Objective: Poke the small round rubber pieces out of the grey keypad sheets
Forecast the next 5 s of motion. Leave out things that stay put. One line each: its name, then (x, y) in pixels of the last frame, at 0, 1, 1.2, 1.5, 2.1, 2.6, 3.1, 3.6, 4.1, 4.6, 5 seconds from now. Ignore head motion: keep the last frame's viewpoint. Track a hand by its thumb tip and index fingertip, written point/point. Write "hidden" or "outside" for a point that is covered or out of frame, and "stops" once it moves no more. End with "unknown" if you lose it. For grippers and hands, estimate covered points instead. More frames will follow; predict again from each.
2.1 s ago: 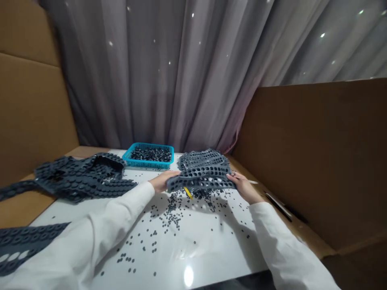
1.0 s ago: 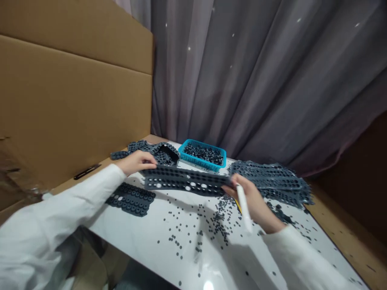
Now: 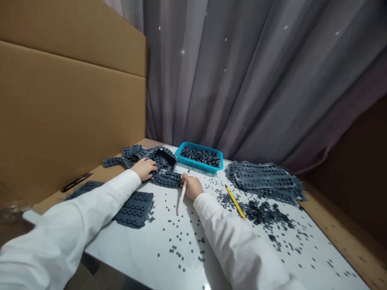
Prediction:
grey keypad sheet with round buttons: (163, 178) (207, 191) (207, 199) (212, 184) (205, 205) (207, 203) stops
thin white stick tool: (182, 197) (224, 180) (241, 181) (266, 189) (219, 183) (243, 244) (245, 273) outside (252, 275) (254, 256) (253, 245)
left hand: (151, 174)/(157, 172) (210, 264)/(209, 222) (202, 220)/(195, 195) (210, 212)/(207, 201) (202, 205)/(201, 194) outside/(220, 265) outside/(219, 267) outside/(220, 265) outside/(219, 266) (213, 288)/(219, 265) (211, 240)/(212, 235)
right hand: (183, 187)/(183, 183) (209, 180)/(218, 181) (217, 179)/(226, 178) (231, 177)/(243, 175) (219, 179)/(223, 181) (224, 237)/(216, 233) (223, 256)/(219, 254) (221, 257)/(220, 258) (225, 240)/(221, 237) (227, 248)/(224, 245) (229, 238)/(226, 238)

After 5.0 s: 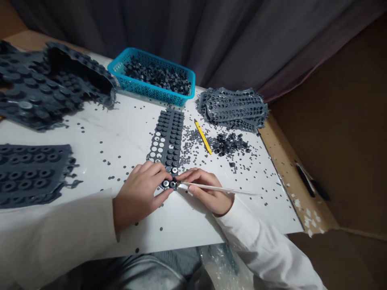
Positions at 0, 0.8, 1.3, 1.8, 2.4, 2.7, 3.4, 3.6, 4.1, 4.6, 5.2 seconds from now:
thin white stick tool: (218, 188) (217, 196) (217, 191) (217, 200) (210, 218) (210, 217) (217, 185) (217, 188) (220, 188) (220, 197) (211, 211)
right hand: (190, 186)/(187, 185) (188, 194)/(184, 191) (180, 191)/(181, 189) (179, 194)/(178, 194) (177, 196)/(172, 198) (178, 190)/(170, 187) (182, 185)/(183, 184) (180, 188)/(181, 187) (184, 183)/(183, 184) (183, 189)/(180, 189) (178, 188)/(175, 189)

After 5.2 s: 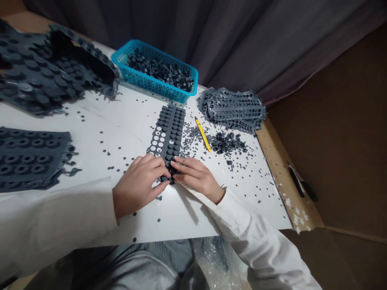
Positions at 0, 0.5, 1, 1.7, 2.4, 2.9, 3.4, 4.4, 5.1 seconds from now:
thin white stick tool: (209, 204) (209, 202) (213, 180) (209, 198) (214, 193) (215, 195) (208, 209) (210, 193) (216, 189)
right hand: (177, 181)/(174, 182) (176, 179)/(173, 180) (189, 165)/(184, 166) (178, 180)/(176, 180) (178, 182)/(177, 182) (177, 183)/(176, 182) (178, 172)/(175, 172) (180, 168)/(176, 167) (180, 172)/(177, 172)

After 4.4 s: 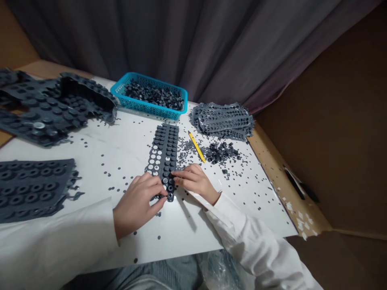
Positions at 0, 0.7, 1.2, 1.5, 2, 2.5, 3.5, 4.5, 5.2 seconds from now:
thin white stick tool: (207, 205) (211, 200) (212, 182) (209, 179) (210, 199) (212, 178) (207, 179) (213, 180) (208, 181)
left hand: (163, 195)/(165, 198) (163, 195)/(165, 198) (164, 194)/(165, 199) (164, 196)/(166, 198) (164, 194)/(165, 199) (165, 190)/(167, 190) (171, 175)/(170, 177) (170, 175)/(170, 178) (169, 180)/(169, 182)
right hand: (177, 183)/(173, 182) (176, 187)/(174, 187) (185, 169)/(181, 170) (179, 181)/(178, 181) (179, 177)/(174, 177) (183, 176)/(183, 177) (179, 180)/(178, 180) (182, 176)/(181, 177) (178, 186)/(179, 185)

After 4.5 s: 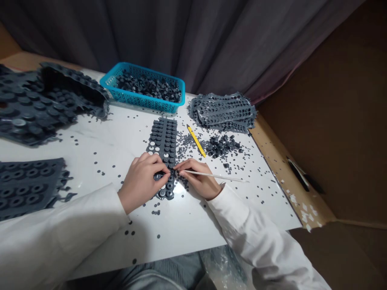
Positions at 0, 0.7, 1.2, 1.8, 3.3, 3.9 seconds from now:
thin white stick tool: (214, 176) (209, 177) (212, 185) (213, 185) (209, 196) (204, 174)
left hand: (168, 171)/(168, 175) (167, 177)/(167, 179) (168, 176)/(168, 179) (167, 177)/(167, 179) (168, 178)/(169, 156) (169, 179)/(170, 156)
right hand: (180, 172)/(180, 174) (177, 183)/(177, 182) (176, 185)/(176, 184) (176, 186)/(176, 185) (174, 174)/(171, 174) (175, 167)/(175, 167)

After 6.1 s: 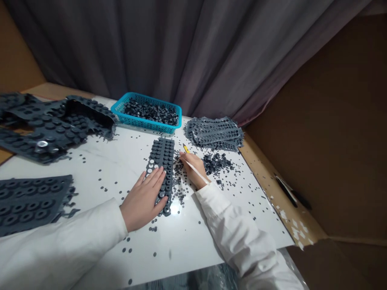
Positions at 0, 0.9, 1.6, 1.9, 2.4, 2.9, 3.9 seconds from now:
left hand: (166, 195)/(167, 174) (168, 177)/(168, 176) (168, 176)/(167, 176) (167, 173)/(167, 169) stops
right hand: (180, 160)/(176, 160) (176, 177)/(176, 177) (176, 178)/(175, 179) (178, 172)/(178, 173) (175, 175)/(175, 174) stops

